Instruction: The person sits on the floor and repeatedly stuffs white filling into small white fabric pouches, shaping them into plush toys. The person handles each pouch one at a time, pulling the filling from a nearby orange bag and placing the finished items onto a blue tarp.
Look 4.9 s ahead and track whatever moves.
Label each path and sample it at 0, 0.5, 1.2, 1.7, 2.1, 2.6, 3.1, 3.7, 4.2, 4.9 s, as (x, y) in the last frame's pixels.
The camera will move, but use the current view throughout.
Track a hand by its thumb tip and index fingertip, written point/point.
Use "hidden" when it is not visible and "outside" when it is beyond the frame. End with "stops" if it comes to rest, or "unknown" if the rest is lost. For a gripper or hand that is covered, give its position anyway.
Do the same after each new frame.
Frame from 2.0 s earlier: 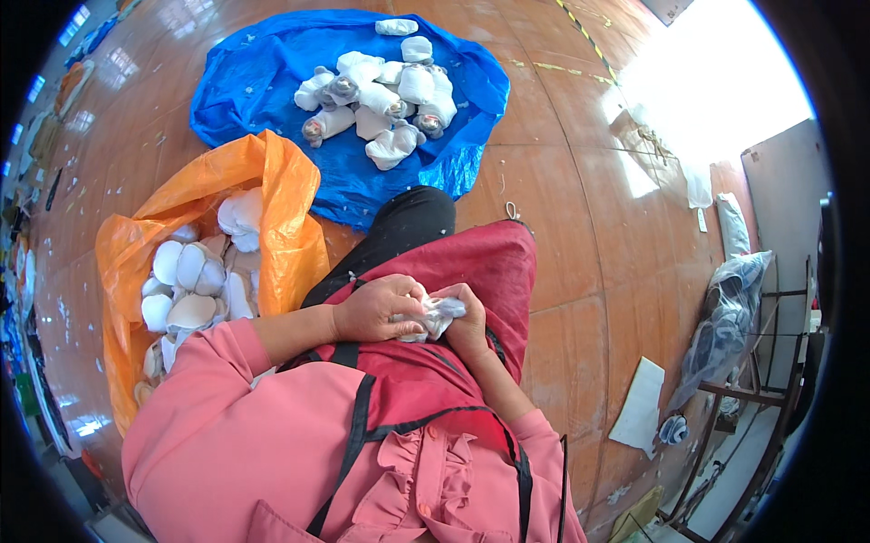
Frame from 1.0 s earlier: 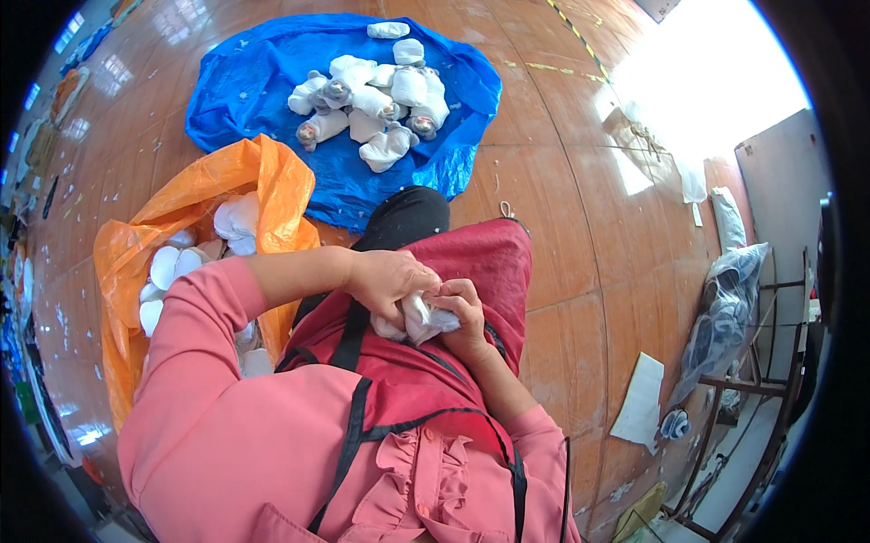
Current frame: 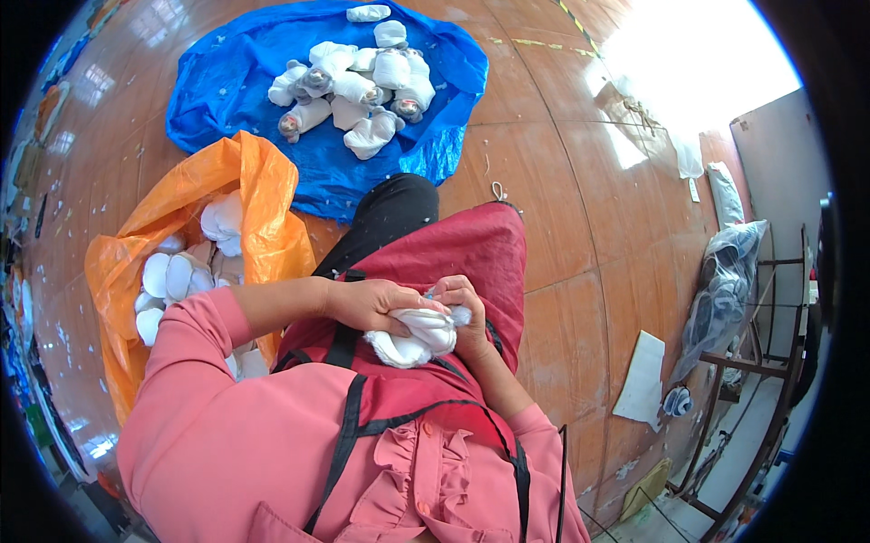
white and gray plush toy: (419, 334) (432, 318) (410, 295) (393, 278) (395, 263) (393, 263) (394, 264) (393, 301) (405, 286) (424, 287)
left hand: (406, 342)/(447, 313) (420, 328)/(447, 315) (401, 310)/(421, 295) (387, 281)/(404, 270) (387, 258)/(386, 236) (384, 266)/(393, 248) (385, 273)/(392, 260) (378, 297)/(387, 273) (399, 284)/(400, 256) (425, 299)/(418, 276)
right hand: (424, 315)/(437, 300) (463, 306)/(473, 282) (424, 299)/(436, 279) (403, 290)/(415, 272) (408, 279)/(416, 263) (407, 278)/(416, 263) (406, 280)/(411, 259) (403, 310)/(405, 264) (411, 277)/(411, 257) (426, 274)/(432, 258)

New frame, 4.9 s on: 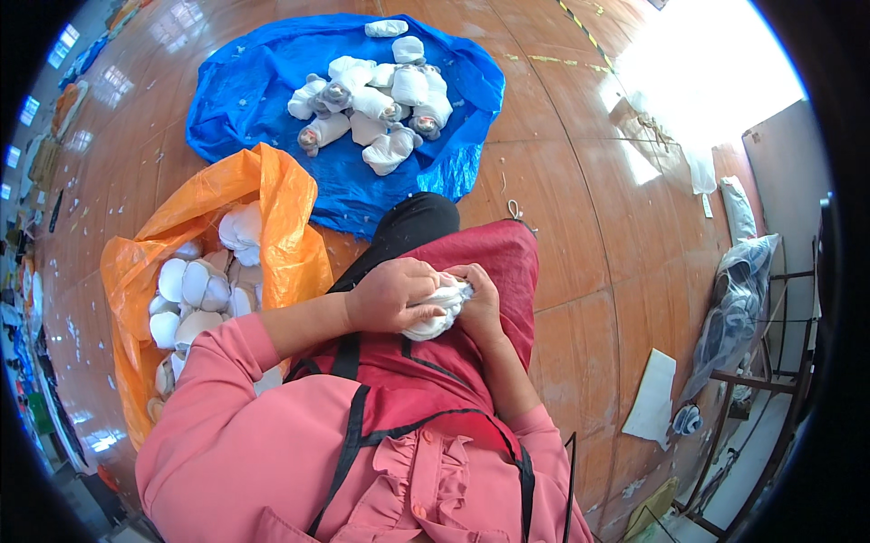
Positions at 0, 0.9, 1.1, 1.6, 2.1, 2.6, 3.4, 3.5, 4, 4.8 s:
white and gray plush toy: (439, 304) (418, 296) (415, 288) (420, 277) (424, 284) (426, 292) (418, 299) (413, 307) (417, 307) (411, 264)
left hand: (440, 316)/(434, 293) (411, 285)/(414, 271) (406, 273)/(403, 265) (407, 250)/(406, 248) (406, 263)/(410, 258) (412, 278)/(412, 273) (409, 299)/(409, 244) (410, 314)/(418, 264) (410, 297)/(416, 285) (409, 225)/(404, 224)
right hand: (442, 291)/(448, 275) (429, 290)/(423, 278) (427, 267)/(416, 265) (433, 251)/(423, 246) (429, 259)/(427, 248) (432, 263)/(427, 257) (408, 284)/(409, 254) (410, 291)/(412, 253) (426, 313)/(433, 301) (420, 279)/(436, 285)

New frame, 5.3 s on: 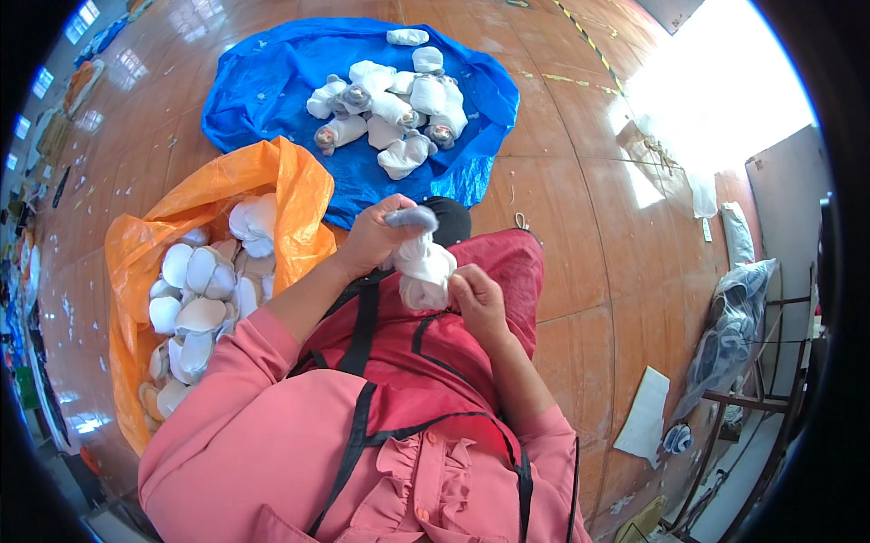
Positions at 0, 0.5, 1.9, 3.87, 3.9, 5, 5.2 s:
white and gray plush toy: (421, 261) (415, 273) (424, 264) (455, 264) (455, 265) (424, 258) (424, 259)
left hand: (425, 228)/(423, 217) (429, 237)/(427, 230) (454, 222)/(434, 210) (451, 246)/(453, 206) (454, 245)/(452, 208) (434, 234)/(409, 219) (435, 233)/(415, 223)
right hand: (448, 279)/(452, 290) (430, 279)/(446, 293) (426, 272)/(435, 253) (467, 268)/(449, 257) (467, 267)/(449, 255) (424, 275)/(436, 284) (427, 283)/(440, 292)

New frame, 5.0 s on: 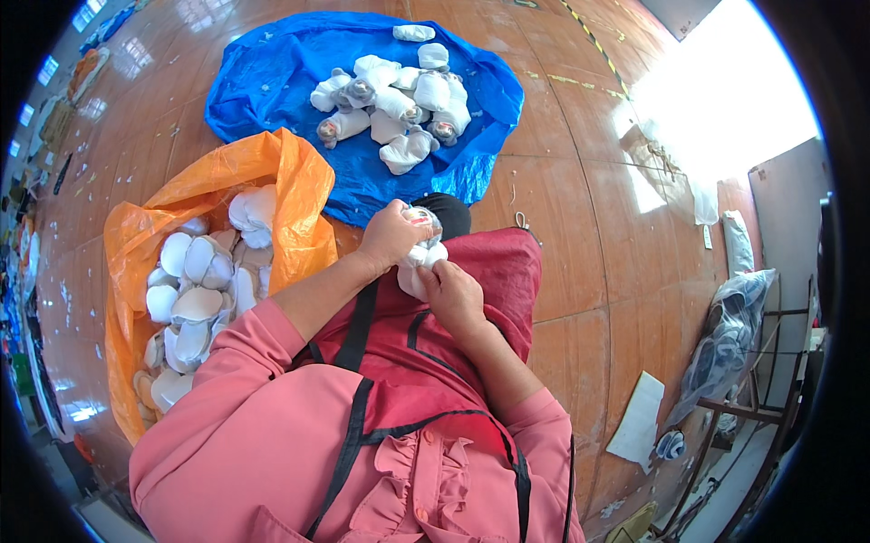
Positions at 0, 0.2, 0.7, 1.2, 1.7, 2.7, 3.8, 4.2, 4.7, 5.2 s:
white and gray plush toy: (421, 254) (422, 255) (422, 253) (415, 272) (406, 285) (421, 291) (425, 256) (428, 267) (433, 300) (435, 267)
left hand: (433, 230)/(408, 214) (434, 229)/(414, 219) (431, 212)/(430, 217) (442, 248)/(435, 234) (438, 240)/(443, 252) (436, 240)/(444, 257) (431, 227)/(396, 213) (425, 222)/(423, 229) (434, 308)/(444, 278) (447, 239)/(433, 235)
right hand: (421, 271)/(433, 280) (424, 279)/(437, 288) (426, 291)/(437, 300) (443, 287)/(443, 281) (428, 296)/(422, 277) (434, 305)/(445, 295) (434, 299)/(444, 275) (434, 303)/(445, 290) (440, 317)/(437, 297) (455, 296)/(455, 282)

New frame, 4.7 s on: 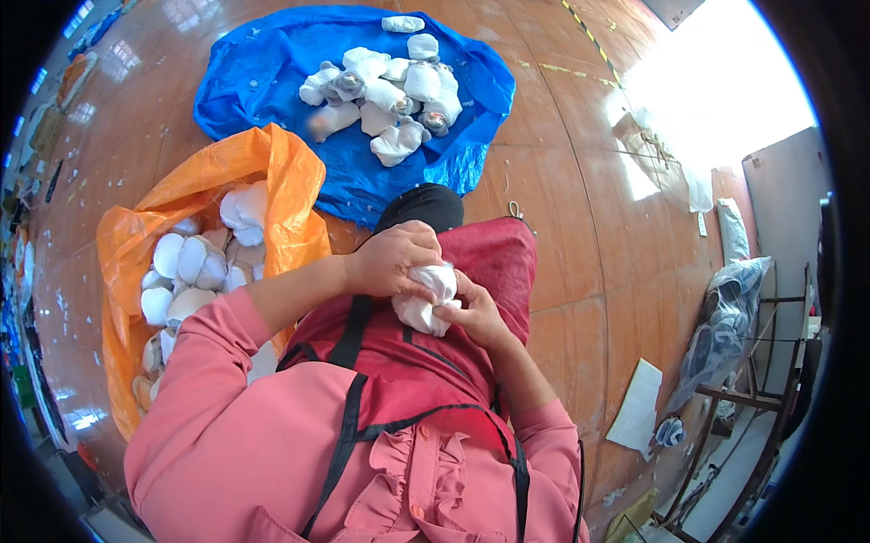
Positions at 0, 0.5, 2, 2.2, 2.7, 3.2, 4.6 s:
white and gray plush toy: (428, 293) (430, 260) (417, 238) (416, 246) (436, 269) (417, 270) (438, 285)
left hand: (430, 301)/(439, 271) (441, 231)/(426, 227) (435, 211)/(412, 208) (433, 212)/(407, 221) (439, 233)/(415, 248) (423, 219)/(418, 220) (460, 258)/(466, 259)
right hand: (436, 310)/(433, 290) (450, 289)/(451, 275) (433, 265)/(449, 258) (443, 267)/(456, 262) (468, 270)/(479, 272) (457, 296)/(447, 274) (464, 280)/(478, 279)

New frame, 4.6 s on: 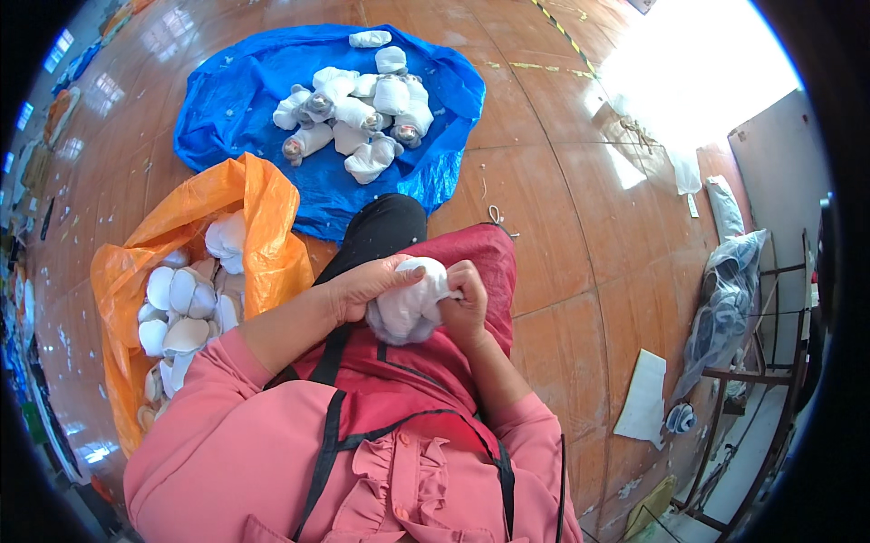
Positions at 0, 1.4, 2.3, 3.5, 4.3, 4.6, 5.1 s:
white and gray plush toy: (409, 299) (427, 284) (423, 283) (432, 303) (432, 310) (433, 317) (431, 321)
left hand: (425, 271)/(436, 270) (418, 261)/(422, 253) (412, 268)/(418, 259) (431, 318)/(431, 278) (415, 338)/(439, 279) (425, 347)/(436, 264) (423, 343)/(447, 282)
right hand: (437, 291)/(449, 289) (463, 260)/(462, 253) (445, 274)/(442, 258) (449, 281)/(442, 279) (478, 286)/(465, 295) (447, 278)/(444, 288) (446, 276)/(444, 289)

